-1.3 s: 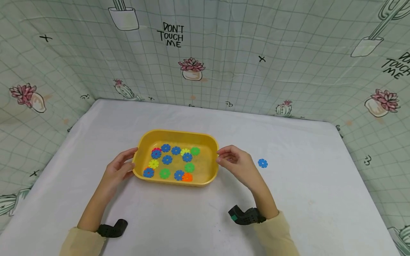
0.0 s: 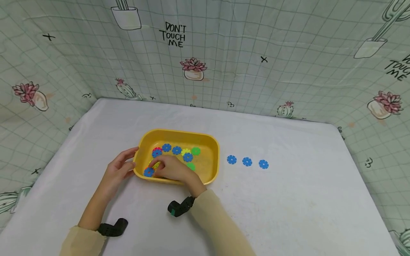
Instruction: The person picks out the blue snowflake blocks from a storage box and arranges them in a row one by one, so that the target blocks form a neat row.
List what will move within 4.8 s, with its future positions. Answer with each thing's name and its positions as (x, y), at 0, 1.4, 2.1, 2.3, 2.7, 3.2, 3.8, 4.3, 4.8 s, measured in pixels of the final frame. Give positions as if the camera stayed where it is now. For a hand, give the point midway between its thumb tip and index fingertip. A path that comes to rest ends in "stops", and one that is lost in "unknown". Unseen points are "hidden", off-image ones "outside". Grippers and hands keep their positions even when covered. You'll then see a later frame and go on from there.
blue snowflake block: (149, 172) (149, 172) (151, 172) (151, 172) (153, 171) (163, 163) (198, 157) (230, 156) (255, 154)
right hand: (154, 170) (153, 171) (155, 170) (154, 168) (156, 169) (169, 162) (205, 157) (235, 156) (261, 155)

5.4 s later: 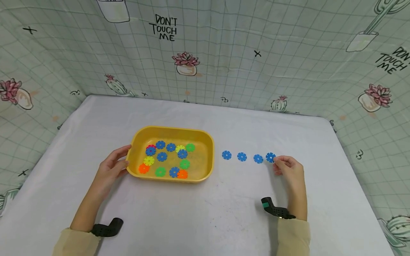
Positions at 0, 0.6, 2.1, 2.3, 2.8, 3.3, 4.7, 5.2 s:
right hand: (275, 157) (280, 160) (280, 159) (280, 158) (258, 153) (223, 158) (175, 162) (174, 165)

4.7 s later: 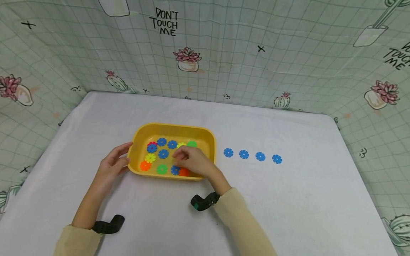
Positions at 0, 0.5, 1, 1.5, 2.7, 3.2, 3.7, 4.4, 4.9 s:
blue snowflake block: (175, 170) (175, 170) (175, 170) (175, 170) (174, 167) (171, 163) (177, 160) (212, 157) (242, 156)
right hand: (177, 160) (175, 163) (177, 169) (177, 170) (175, 165) (174, 160) (182, 158) (217, 155) (248, 154)

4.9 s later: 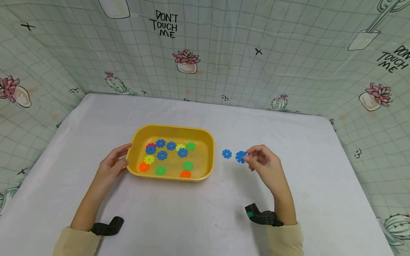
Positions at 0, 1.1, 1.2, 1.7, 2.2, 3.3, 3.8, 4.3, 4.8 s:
blue snowflake block: (241, 156) (291, 161) stops
right hand: (246, 154) (294, 159) (296, 160) (296, 161) (295, 161) (295, 163) (296, 163) (296, 158) (271, 154)

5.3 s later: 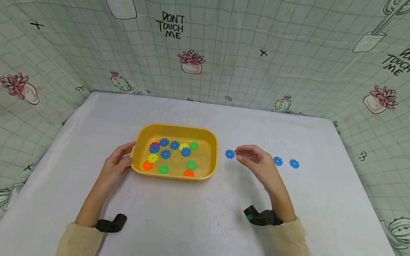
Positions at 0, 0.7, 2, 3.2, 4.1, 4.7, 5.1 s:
right hand: (238, 152) (199, 151) (187, 151) (188, 152) (187, 151) (188, 151) (200, 156)

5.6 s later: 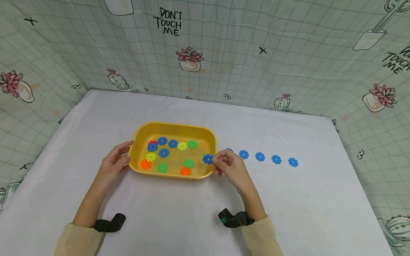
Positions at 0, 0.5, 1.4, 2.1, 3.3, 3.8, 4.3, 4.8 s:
blue snowflake block: (208, 159) (223, 162) (229, 166) stops
right hand: (215, 159) (229, 163) (234, 166) (233, 167) (233, 167) (233, 167) (232, 165) (221, 158)

